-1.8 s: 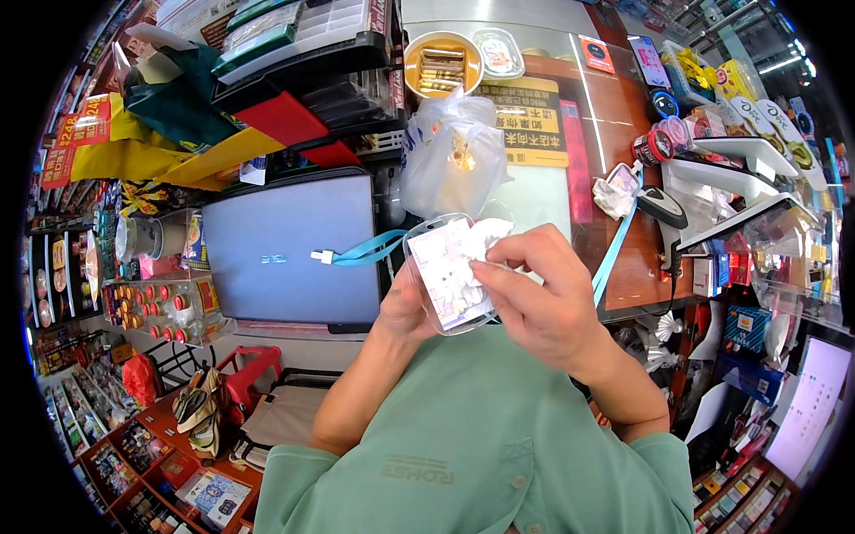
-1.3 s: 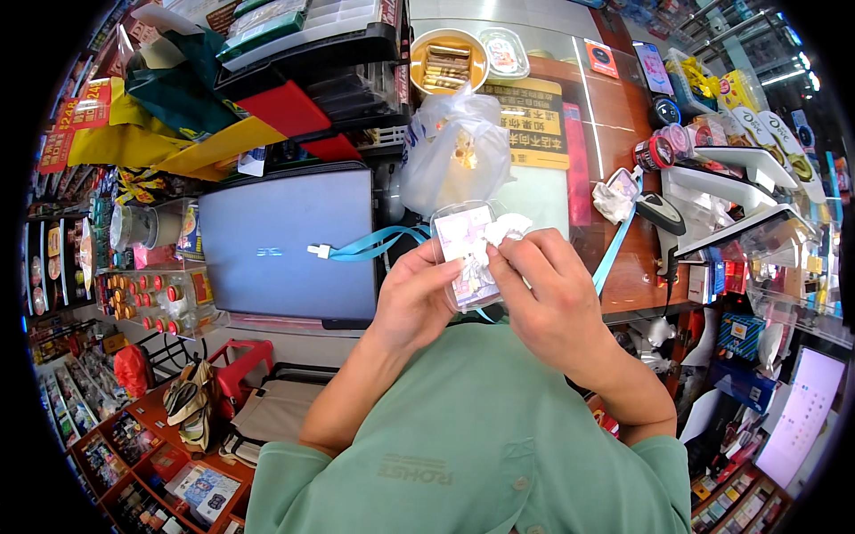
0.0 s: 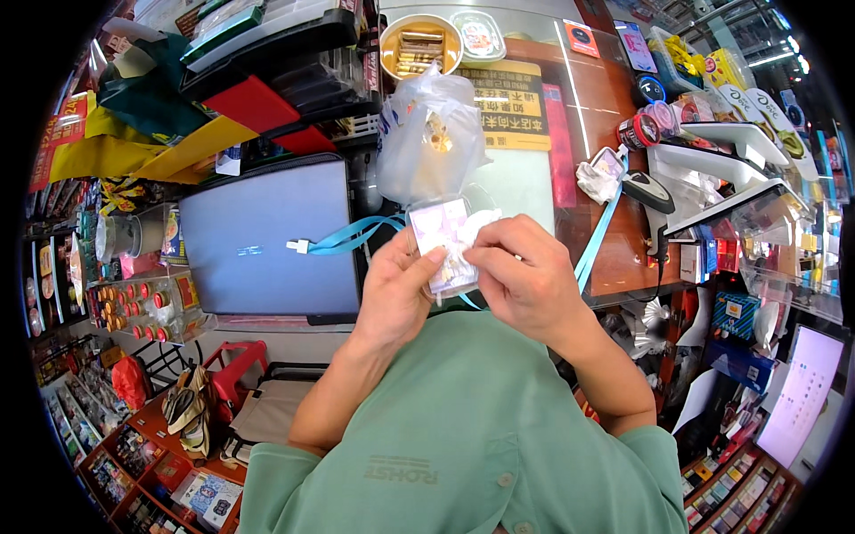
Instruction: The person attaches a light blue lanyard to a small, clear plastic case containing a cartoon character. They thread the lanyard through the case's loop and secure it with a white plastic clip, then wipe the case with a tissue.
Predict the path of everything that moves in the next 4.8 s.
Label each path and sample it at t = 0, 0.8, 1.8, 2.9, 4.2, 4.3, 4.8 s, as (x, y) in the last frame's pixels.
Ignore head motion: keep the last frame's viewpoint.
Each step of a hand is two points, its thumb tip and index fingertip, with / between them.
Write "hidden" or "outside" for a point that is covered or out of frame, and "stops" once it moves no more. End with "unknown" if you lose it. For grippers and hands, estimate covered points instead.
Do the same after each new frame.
clear plastic cartoon card case: (444, 246) (384, 250) (390, 258) (394, 260) (471, 283) (467, 280) (462, 273)
crumpled white tissue: (472, 234) (528, 188) hidden (528, 171) stops
left hand: (438, 249)/(451, 220) (380, 252)/(391, 220) (385, 259)/(400, 230) (392, 261)/(408, 231) (419, 223)/(496, 236) (418, 226)/(497, 241) (414, 224)/(491, 233)
right hand: (486, 265)/(478, 255) (538, 194)/(532, 181) (488, 188)/(498, 187) (548, 133)/(540, 119) (507, 259)/(521, 256) (502, 254)/(513, 252) (494, 245)/(501, 238)

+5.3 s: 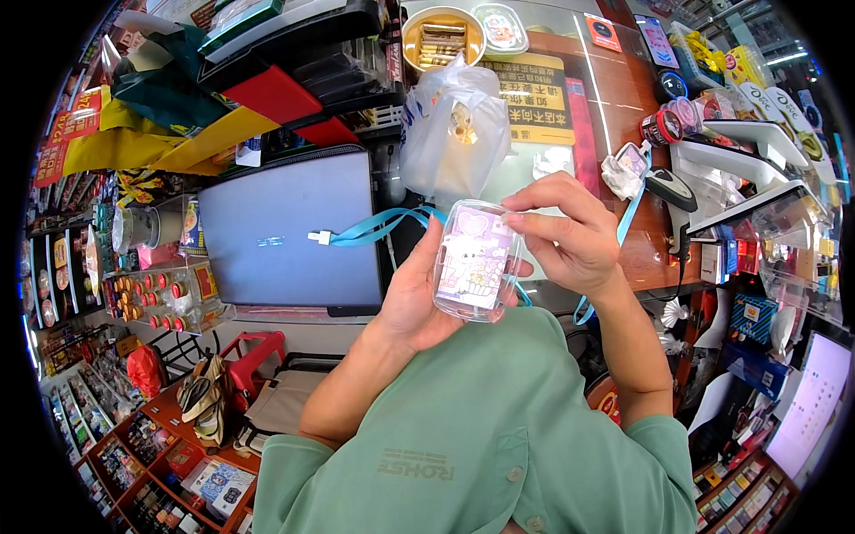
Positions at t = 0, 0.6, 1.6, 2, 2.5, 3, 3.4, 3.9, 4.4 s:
clear plastic cartoon card case: (476, 262) (466, 256) (454, 257) (460, 257) (455, 253) (440, 253) (442, 250) (449, 250) (453, 246)
left hand: (424, 215)/(501, 216) (405, 211)/(492, 213) (396, 211)/(475, 212) (396, 212)/(479, 210) (382, 215)/(475, 204) (335, 234)/(466, 206) (340, 236)/(471, 209) (372, 220)/(471, 206) (359, 222)/(478, 209)
right hand: (518, 225)/(513, 216) (534, 226)/(513, 203) (451, 316)/(496, 170) (446, 316)/(482, 181) (458, 325)/(478, 180) (476, 328)/(471, 185) (477, 298)/(471, 192) (473, 321)/(464, 202) (490, 300)/(469, 191)

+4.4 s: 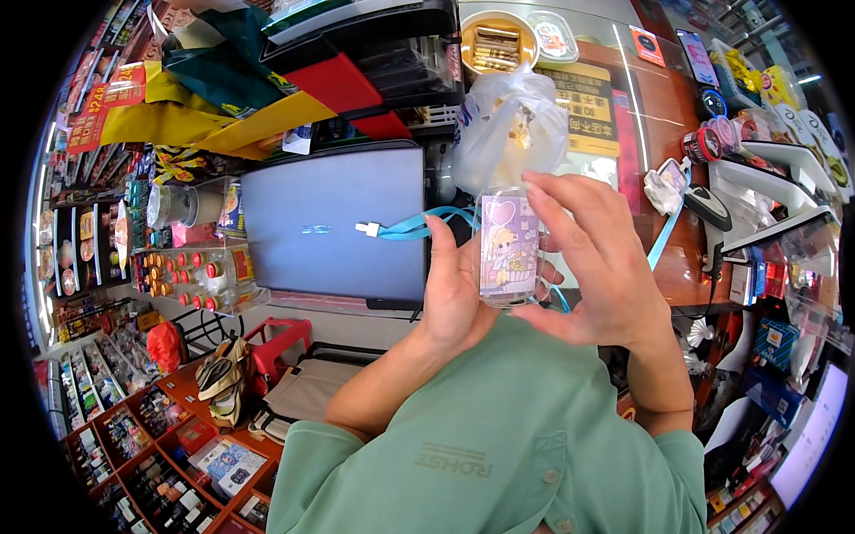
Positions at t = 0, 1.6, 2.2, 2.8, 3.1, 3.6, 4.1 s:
clear plastic cartoon card case: (509, 247) (493, 259) (495, 263) (520, 267) (519, 264) (521, 259) (535, 259)
left hand: (416, 216)/(532, 213) (487, 278)/(517, 239) (481, 277)/(515, 237) (506, 274)/(533, 247) (508, 267)/(535, 239) (531, 275)/(540, 237) (541, 280)/(543, 245)
right hand: (539, 302)/(534, 195) (550, 296)/(557, 196) (536, 299)/(526, 221) (552, 225)/(536, 205) (553, 215)/(537, 205) (566, 215)/(544, 215) (574, 218)/(567, 221)

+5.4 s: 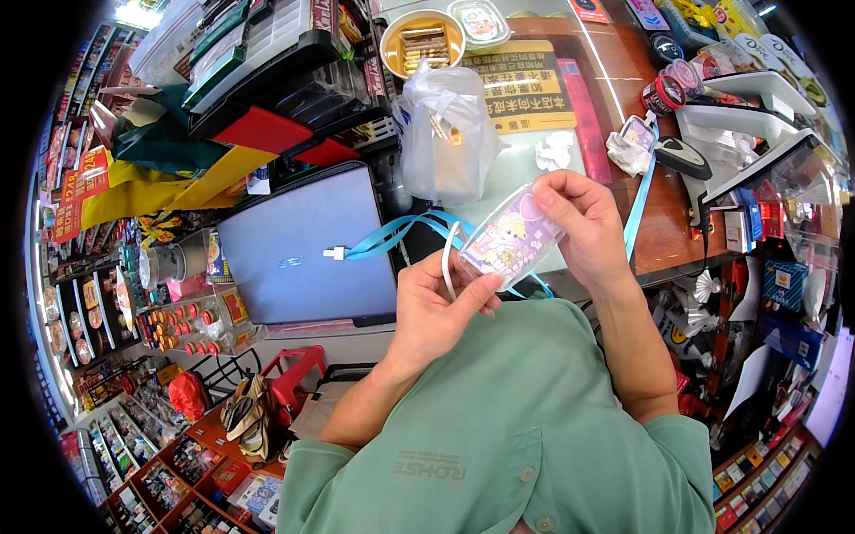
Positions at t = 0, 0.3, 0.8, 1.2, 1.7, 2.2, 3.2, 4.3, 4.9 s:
clear plastic cartoon card case: (513, 238) (521, 246) (508, 266) (494, 292) (487, 277) (478, 270) (474, 259) (495, 233) (501, 221)
left hand: (493, 279)/(491, 265) (488, 281)/(485, 259) (491, 275)/(483, 251) (470, 280)/(469, 256) (467, 268)/(463, 247) (458, 259)/(454, 238) (456, 242)/(450, 230) (460, 231)/(468, 222) (482, 256)/(480, 232)
right hand: (540, 195)/(530, 194) (545, 213)/(537, 206) (518, 236)/(510, 224) (517, 235)/(508, 184) (523, 238)/(507, 226) (526, 241)/(511, 223) (519, 250)/(509, 220) (528, 230)/(524, 183) (531, 216)/(530, 171)

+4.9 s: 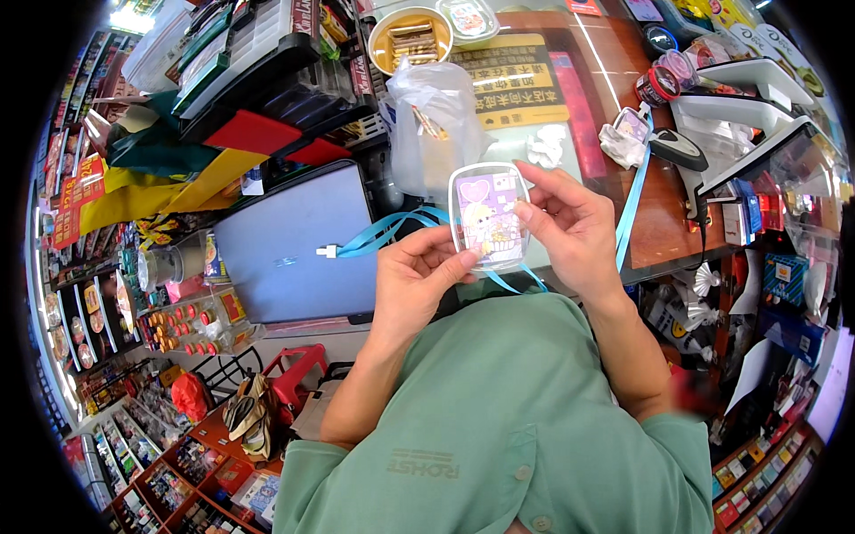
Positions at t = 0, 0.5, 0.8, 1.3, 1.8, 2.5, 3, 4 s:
clear plastic cartoon card case: (489, 216) (484, 211) (471, 202) (469, 199) (468, 200) (467, 197) (465, 193) (494, 211)
left hand: (470, 252)/(468, 228) (464, 246)/(463, 227) (456, 238)/(456, 224) (454, 237)/(457, 222) (451, 236)/(453, 221) (453, 233)/(453, 220) (455, 234)/(453, 218) (461, 236)/(476, 235)
right hand: (519, 210)/(516, 165) (514, 209)/(514, 164) (502, 254)/(499, 218) (503, 251)/(514, 230) (509, 254)/(516, 240) (506, 246)/(515, 230) (518, 233)/(509, 215) (517, 238)/(505, 200)

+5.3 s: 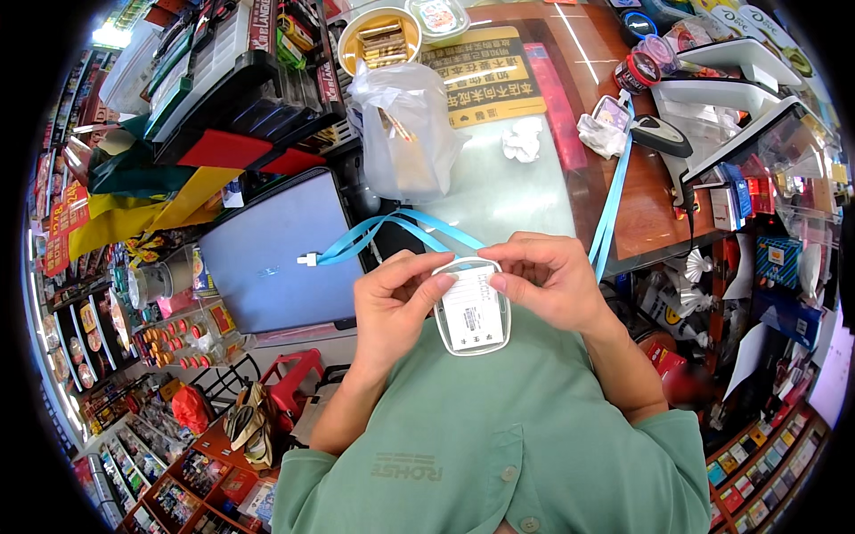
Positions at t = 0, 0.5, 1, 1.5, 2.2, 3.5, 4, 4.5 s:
clear plastic cartoon card case: (472, 307) (477, 317) (476, 308) (476, 307) (477, 240) (469, 286) (360, 363) (351, 337)
light blue lanyard with white clip: (397, 215) (397, 215) (397, 215) (397, 215) (397, 215) (397, 215) (423, 212) (439, 297)
left hand: (447, 278)/(449, 258) (455, 292)/(463, 268) (447, 279)/(462, 262) (473, 322)/(467, 259) (437, 242)/(467, 262) (454, 278)/(459, 265) (347, 356)/(349, 335) (339, 334)/(344, 310)
right hand: (495, 279)/(482, 256) (502, 287)/(483, 265) (500, 278)/(481, 253) (497, 306)/(483, 255) (497, 254)/(495, 257) (481, 283)/(472, 245) (326, 257)/(321, 247) (371, 297)/(363, 282)

